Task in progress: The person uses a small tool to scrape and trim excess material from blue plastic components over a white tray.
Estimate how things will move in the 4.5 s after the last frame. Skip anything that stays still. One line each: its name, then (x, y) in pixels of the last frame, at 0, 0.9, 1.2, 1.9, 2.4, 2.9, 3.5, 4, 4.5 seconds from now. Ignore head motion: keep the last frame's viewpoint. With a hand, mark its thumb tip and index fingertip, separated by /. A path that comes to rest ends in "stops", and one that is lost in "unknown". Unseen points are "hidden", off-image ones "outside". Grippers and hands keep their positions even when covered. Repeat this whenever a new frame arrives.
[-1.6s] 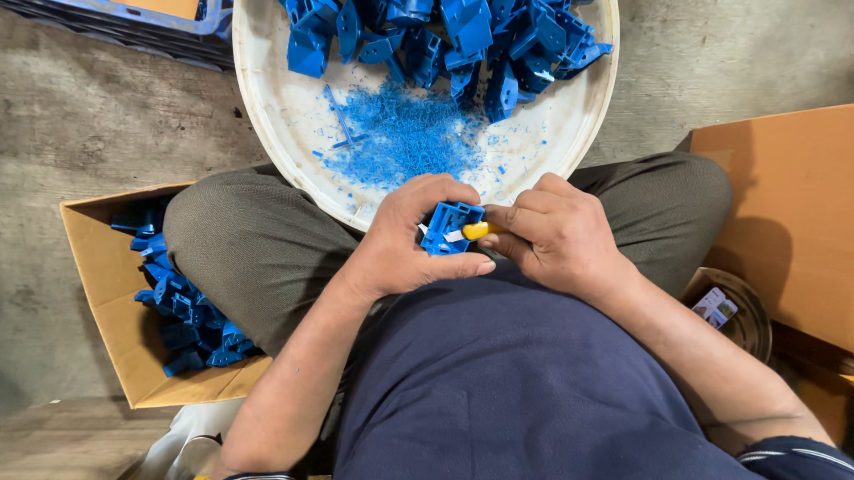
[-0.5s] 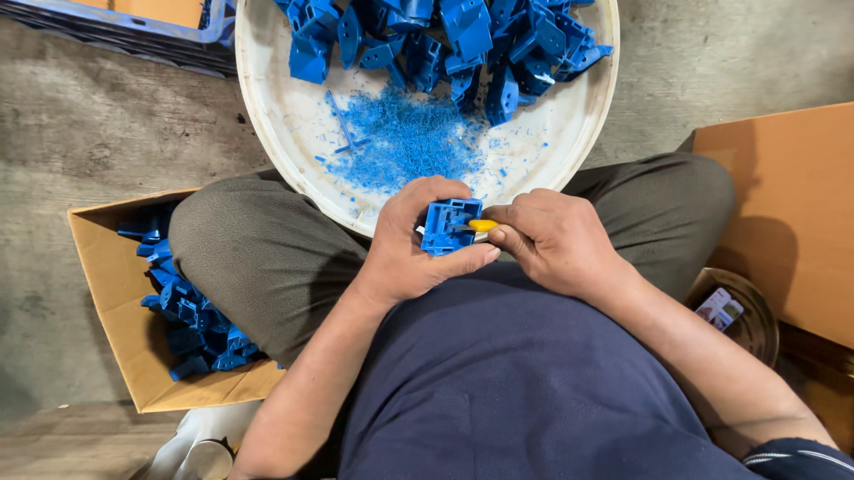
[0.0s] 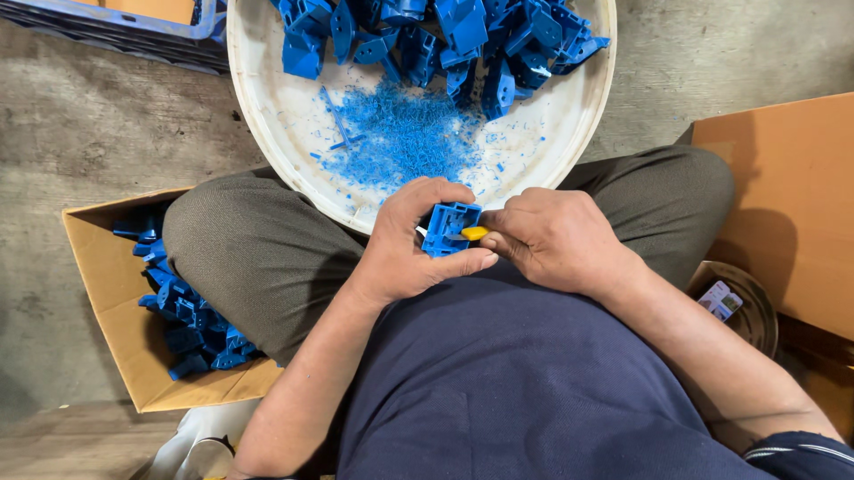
yellow utility knife: (475, 233) (537, 189) (499, 172) (519, 163) (520, 156) (495, 173) (477, 187) (492, 181) (507, 190)
blue plastic component: (451, 229) (418, 189) (425, 196) (451, 197) (458, 193) (414, 201) (417, 205) (398, 199) (412, 225)
left hand: (488, 261)/(467, 208) (446, 203)/(416, 149) (446, 208)/(420, 160) (486, 234)/(462, 197) (449, 218)/(397, 157) (433, 211)/(410, 175) (434, 212)/(418, 173) (424, 210)/(395, 170) (423, 227)/(420, 174)
right hand: (487, 246)/(485, 225) (509, 200)/(509, 182) (485, 203)/(483, 163) (495, 180)/(486, 175) (500, 174)/(487, 173) (498, 182)/(483, 164) (477, 192)/(479, 178) (492, 188)/(476, 165) (478, 215)/(480, 180)

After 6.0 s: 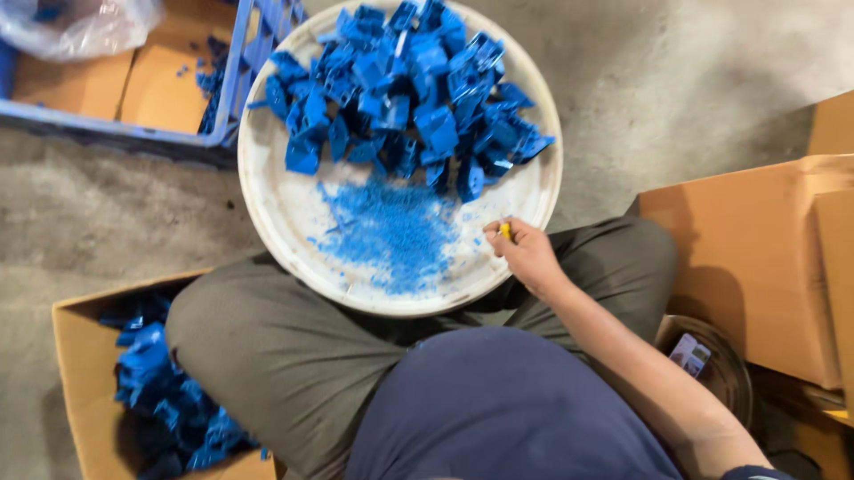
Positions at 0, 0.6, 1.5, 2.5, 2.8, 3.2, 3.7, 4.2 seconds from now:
yellow utility knife: (506, 229) (499, 230) (496, 181) (467, 241) (454, 246) (445, 251) (446, 264) (443, 272)
blue plastic component: (470, 179) (470, 179) (480, 177) (432, 248) (437, 252) (428, 264) (433, 271) (435, 276)
left hand: (282, 357)/(250, 295) (481, 280)/(491, 236) (424, 246)/(414, 232) (421, 249)/(423, 226) (419, 251)/(425, 230) (409, 224)/(413, 230) (417, 232)/(414, 229) (424, 238)/(416, 236)
right hand: (488, 235)/(485, 235) (485, 238)/(487, 233) (478, 189)/(500, 175) (453, 262)/(453, 229) (439, 276)/(440, 229) (451, 259)/(436, 242) (423, 319)/(436, 259) (421, 323)/(446, 275)

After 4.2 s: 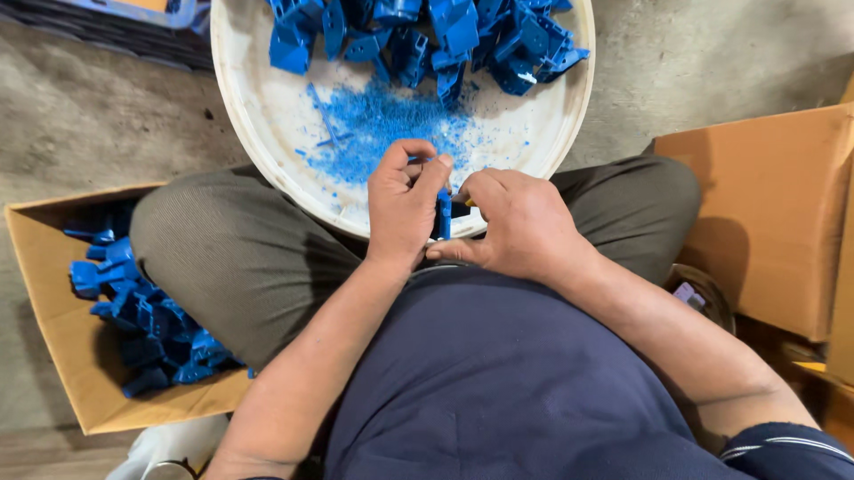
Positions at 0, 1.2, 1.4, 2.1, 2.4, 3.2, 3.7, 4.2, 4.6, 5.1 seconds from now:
yellow utility knife: (468, 201) (470, 203) (468, 203) (470, 212) (469, 213) (468, 218) (473, 226) (490, 174) (485, 167) (482, 170)
blue plastic component: (446, 212) (471, 224) (471, 224) (473, 232) (476, 229) (474, 221) (478, 201) (476, 138) (460, 127) (450, 133)
left hand: (446, 162)/(436, 159) (452, 162)/(441, 155) (455, 163)/(444, 157) (453, 160)/(443, 154) (453, 159)/(442, 155) (448, 157)/(437, 155) (445, 152)/(436, 152) (441, 143)/(444, 176) (438, 147)/(443, 163) (440, 147)/(444, 166)
right hand: (438, 258)/(470, 205) (438, 259)/(474, 207) (436, 261)/(474, 213) (437, 254)/(479, 220) (438, 255)/(483, 226) (437, 252)/(483, 227) (439, 245)/(484, 227) (462, 182)/(477, 180) (442, 216)/(479, 171) (439, 224)/(480, 171)

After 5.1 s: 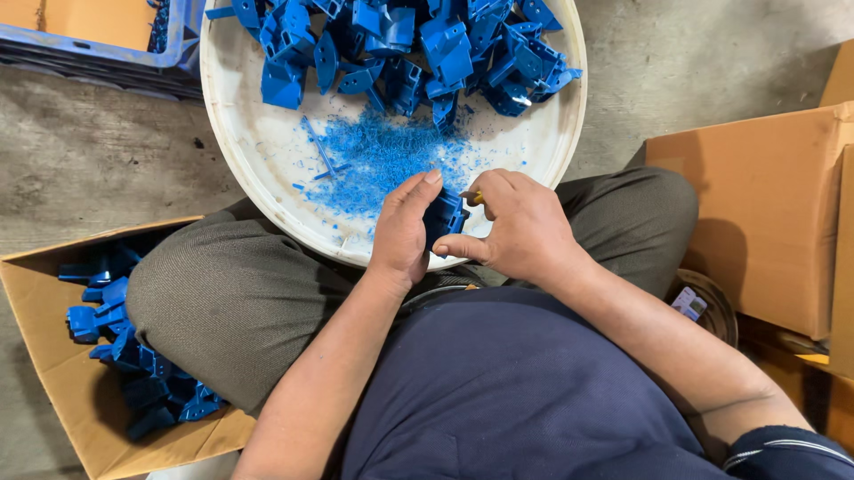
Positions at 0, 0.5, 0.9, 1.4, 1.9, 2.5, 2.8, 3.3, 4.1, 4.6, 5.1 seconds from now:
yellow utility knife: (476, 197) (467, 206) (472, 218) (478, 199) (475, 206) (464, 211) (452, 212) stops
blue plastic component: (446, 219) (444, 222) (447, 216) (433, 186) (437, 187) (432, 204) (431, 209) (436, 211) stops
left hand: (433, 175)/(438, 193) (436, 175)/(438, 201) (439, 176)/(438, 209) (426, 185)/(429, 189) (443, 205)/(436, 205) (408, 154)/(424, 182) (421, 158)/(419, 183) (432, 160)/(424, 188) stops
right hand: (436, 254)/(473, 198) (434, 263)/(472, 209) (441, 254)/(485, 234) (444, 226)/(475, 208) (442, 226)/(483, 216) (465, 204)/(462, 221) (449, 217)/(446, 205) (450, 219)/(451, 210) (451, 223)/(450, 211) stops

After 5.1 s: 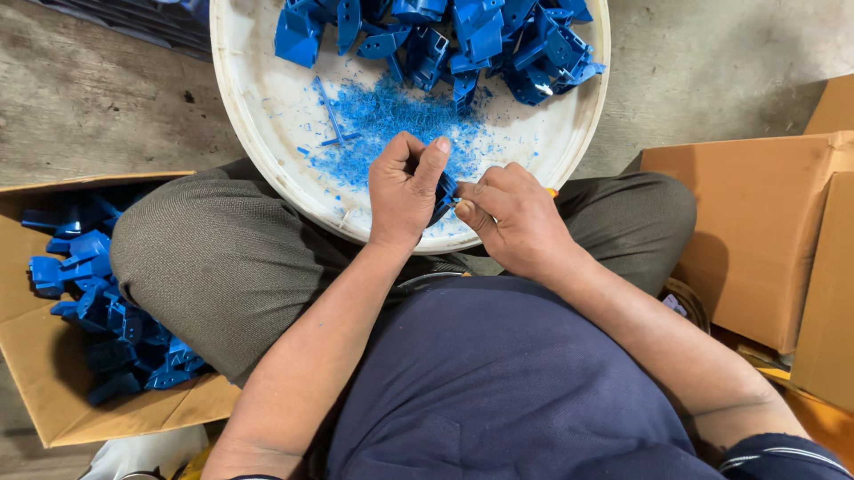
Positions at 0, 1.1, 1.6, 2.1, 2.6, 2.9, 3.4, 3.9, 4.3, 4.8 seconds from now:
yellow utility knife: (463, 200) (487, 182) (478, 189) (469, 193) (473, 193) (468, 198) (471, 199) (471, 201) (470, 207) (478, 192)
blue plastic component: (443, 195) (451, 189) (449, 189) (449, 191) (450, 191) (452, 190) (451, 186) (452, 186) (449, 190) (442, 176)
left hand: (445, 144)/(428, 173) (452, 144)/(446, 170) (452, 147)/(445, 175) (447, 140)/(442, 171) (456, 142)/(449, 170) (450, 138)/(444, 169) (446, 133)/(444, 165) (442, 131)/(442, 164) (439, 132)/(440, 165) (400, 135)/(421, 150)
right hand: (457, 212)/(458, 194) (454, 222)/(475, 173) (444, 229)/(476, 187) (435, 239)/(471, 199) (439, 233)/(472, 192) (438, 230)/(480, 206) (437, 226)/(475, 200) (438, 230)/(479, 206) (437, 232)/(479, 212) (444, 206)/(482, 210)

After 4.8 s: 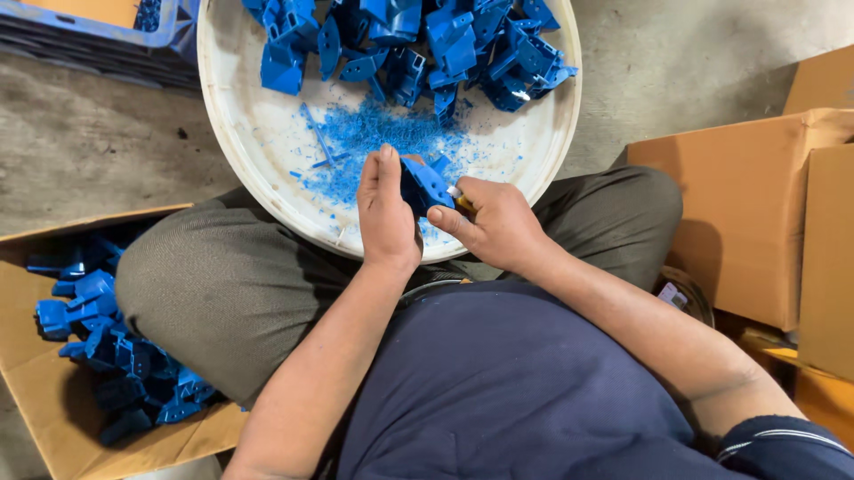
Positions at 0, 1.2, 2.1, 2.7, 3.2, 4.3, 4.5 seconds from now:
yellow utility knife: (462, 200) (452, 184) (458, 201) (451, 205) (463, 200) (459, 210) (461, 218)
blue plastic component: (426, 187) (435, 211) (430, 194) stops
left hand: (382, 151)/(403, 164) (426, 163)/(426, 183) (411, 151)/(410, 176) (416, 149)/(414, 173) (413, 142)/(415, 161) (404, 147)/(413, 176) (402, 149)/(412, 172)
right hand: (429, 216)/(468, 217) (454, 183)/(467, 180) (427, 231)/(451, 199) (424, 233)/(457, 212) (431, 235)/(455, 204) (431, 228)/(466, 219) (431, 232)/(471, 231)

